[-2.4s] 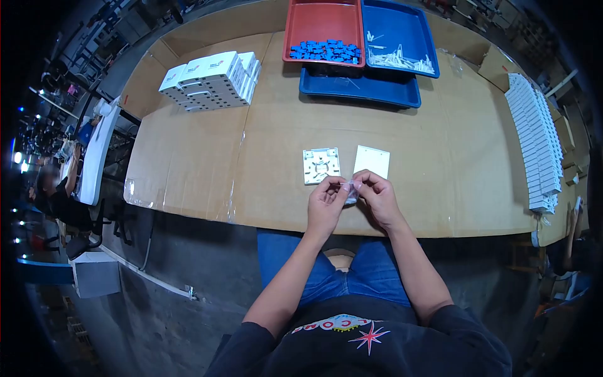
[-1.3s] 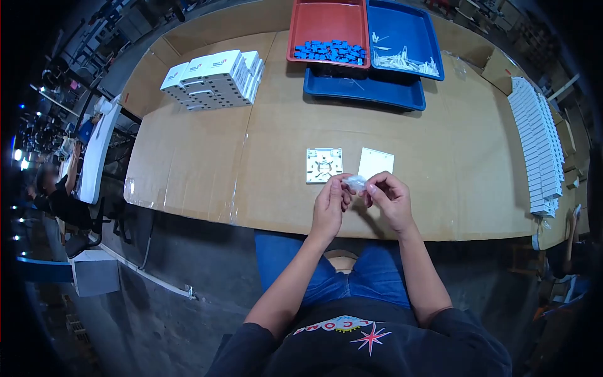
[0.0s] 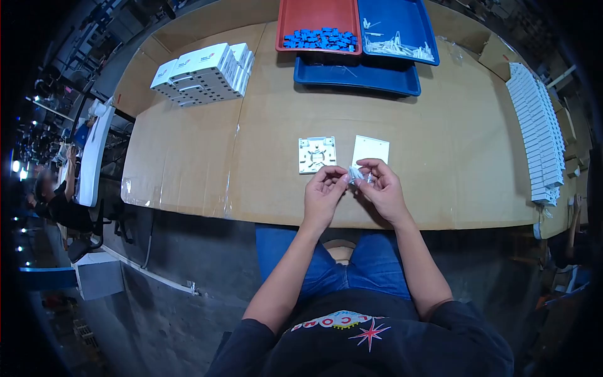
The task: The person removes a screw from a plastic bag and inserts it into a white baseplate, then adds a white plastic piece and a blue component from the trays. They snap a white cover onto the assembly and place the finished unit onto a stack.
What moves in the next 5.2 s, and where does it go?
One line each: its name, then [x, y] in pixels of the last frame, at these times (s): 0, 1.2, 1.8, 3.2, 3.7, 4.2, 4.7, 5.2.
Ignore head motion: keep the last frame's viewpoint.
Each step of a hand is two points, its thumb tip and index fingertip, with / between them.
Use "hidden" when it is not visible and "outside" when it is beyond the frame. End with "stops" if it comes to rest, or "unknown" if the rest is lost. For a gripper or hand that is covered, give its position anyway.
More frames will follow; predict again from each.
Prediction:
small clear plastic bag of parts: [355, 174] [362, 176] [368, 181] [319, 154] [319, 157] stops
left hand: [346, 178]/[345, 172] [351, 183]/[353, 172] [356, 189]/[357, 181] [306, 159]/[305, 153] [310, 180]/[307, 166] [314, 178]/[307, 153] [312, 173]/[300, 135] [313, 173]/[301, 135]
right hand: [357, 183]/[358, 164] [371, 180]/[368, 167] [378, 184]/[375, 172] [328, 156]/[331, 153] [334, 164]/[335, 162] [332, 119]/[328, 116] [331, 28]/[330, 25] [323, 19]/[317, 13]

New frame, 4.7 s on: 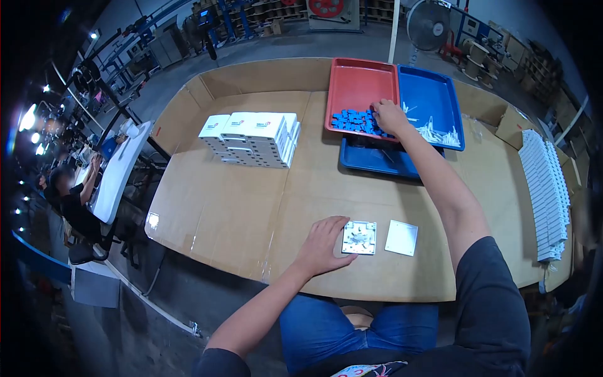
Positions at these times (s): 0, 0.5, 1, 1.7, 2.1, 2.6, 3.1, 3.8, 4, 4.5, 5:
small clear plastic bag of parts: [359, 238] [359, 238] [359, 238] [359, 238] [359, 238] hidden hidden [362, 236] [360, 240] [355, 249] [375, 257]
white square baseplate: [359, 238] [359, 238] [359, 238] [359, 238] [359, 238] [359, 238] [359, 238] [365, 237] [363, 243] [358, 254] [377, 262]
white square cover: [401, 238] [401, 238] [401, 238] [401, 238] [401, 238] [401, 238] [401, 238] [406, 240] [409, 241] [401, 241] [447, 233]
small blue component: hidden [368, 102] [411, 161] [393, 224] [361, 225] [352, 231] [352, 230] [362, 224] [364, 230] [373, 263] [387, 275]
left hand: [353, 254]/[347, 219] [354, 254]/[348, 220] [357, 259]/[350, 221] [359, 260]/[342, 218] [357, 259]/[340, 218] [357, 258]/[340, 219] [356, 258]/[342, 221] [361, 261]/[350, 227] [365, 260]/[346, 228] [339, 240]/[367, 231] [360, 243]/[392, 243]
right hand: [376, 113]/[375, 108] [377, 109]/[373, 104] [413, 174]/[415, 157] [387, 225]/[386, 218] [361, 232]/[361, 217] [354, 237]/[353, 225] [356, 245]/[354, 230] [415, 251]/[417, 244] [427, 240]/[426, 242] [390, 247]/[411, 225] [468, 233]/[450, 208]

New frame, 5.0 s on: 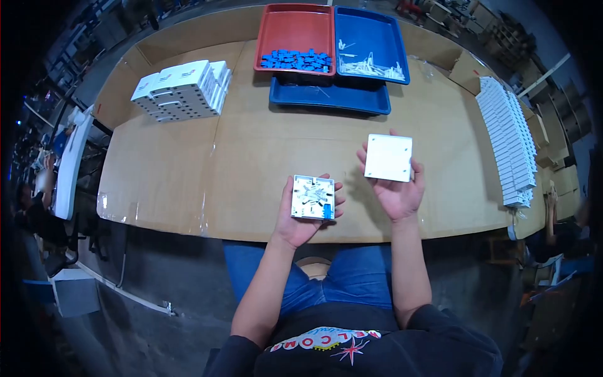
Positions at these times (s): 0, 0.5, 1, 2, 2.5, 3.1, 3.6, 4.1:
white square cover: [388, 157] [346, 175] [316, 175] [308, 188] [307, 180] [308, 175] [306, 174] [309, 194]
right hand: [415, 158]/[391, 133] [361, 162]/[342, 151] [327, 179]/[316, 168] [315, 194]/[306, 178] [312, 178]/[304, 176] [311, 173]/[311, 185] [308, 173]/[312, 188] [314, 198]/[306, 181]

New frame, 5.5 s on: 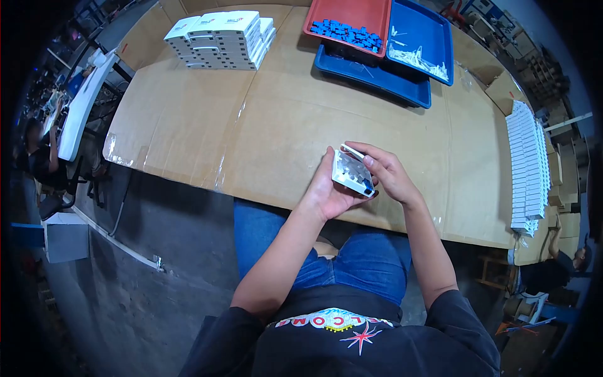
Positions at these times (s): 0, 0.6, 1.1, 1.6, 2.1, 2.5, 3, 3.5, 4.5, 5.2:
white square baseplate: [352, 173] [350, 176] [347, 179] [346, 177] [348, 175] [349, 176] [348, 176] [349, 177] [352, 192] [377, 185]
white square cover: [353, 152] [345, 157] [341, 157] [342, 158] [358, 159] [351, 156] [348, 153] [352, 162] [361, 182] [377, 203]
left hand: [331, 147]/[363, 155] [329, 150]/[358, 155] [329, 150]/[357, 156] [334, 152]/[356, 157] [335, 153]/[361, 159] [337, 151]/[359, 157] [333, 148]/[356, 153] [336, 147]/[359, 154] [342, 145]/[369, 152] [381, 205]/[383, 177]
right hand: [361, 159]/[349, 148] [352, 160]/[340, 154] [345, 161]/[338, 161] [344, 160]/[339, 168] [362, 153]/[345, 156] [358, 158]/[343, 155] [353, 157]/[341, 158] [348, 156]/[342, 168] [359, 200]/[359, 157] [394, 198]/[389, 177]

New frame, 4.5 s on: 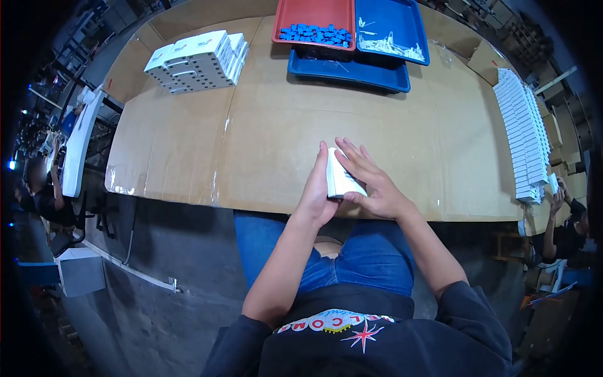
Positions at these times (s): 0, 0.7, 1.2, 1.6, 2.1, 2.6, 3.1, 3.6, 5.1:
white square baseplate: [336, 187] [356, 176] [353, 158] [354, 174] [355, 184] [354, 182] [351, 175] [345, 185] [477, 203]
white square cover: [344, 176] [359, 194] [346, 173] [354, 183] [355, 193] [354, 191] [351, 185] [346, 195] [486, 194]
left hand: [319, 143]/[349, 145] [362, 195]/[362, 167] [333, 163]/[317, 137] [352, 191]/[347, 162] [350, 200]/[348, 175] [350, 197]/[348, 173] [342, 195]/[339, 171] [347, 199]/[345, 178] [351, 188]/[350, 177]
right hand: [343, 194]/[336, 152] [375, 186]/[369, 167] [360, 188]/[364, 163] [358, 189]/[360, 166] [361, 200]/[363, 176] [360, 197]/[361, 176] [359, 191]/[364, 163] [356, 195]/[357, 179] [502, 197]/[492, 188]

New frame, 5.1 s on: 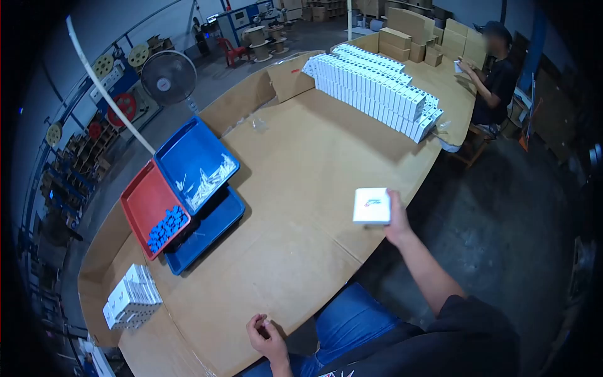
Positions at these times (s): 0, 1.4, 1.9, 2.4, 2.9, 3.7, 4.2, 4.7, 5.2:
white square box with logo: hidden hidden hidden hidden hidden [130, 274] [109, 266] [129, 264] [246, 312]
left hand: [266, 323]/[259, 317] [270, 310]/[266, 308] [269, 316]/[264, 313] [265, 322]/[260, 319] [200, 353]/[195, 350] [203, 352]/[200, 352] [204, 352]/[199, 352] [204, 350]/[202, 350] [216, 315]/[245, 316]
right hand: [388, 189]/[373, 192] [406, 67]/[404, 76] [414, 64]/[414, 66] [368, 178]/[363, 177] [215, 235]/[213, 232] [119, 280]/[123, 273] [110, 268]/[110, 260] [127, 265]/[126, 250] [233, 304]/[230, 293]

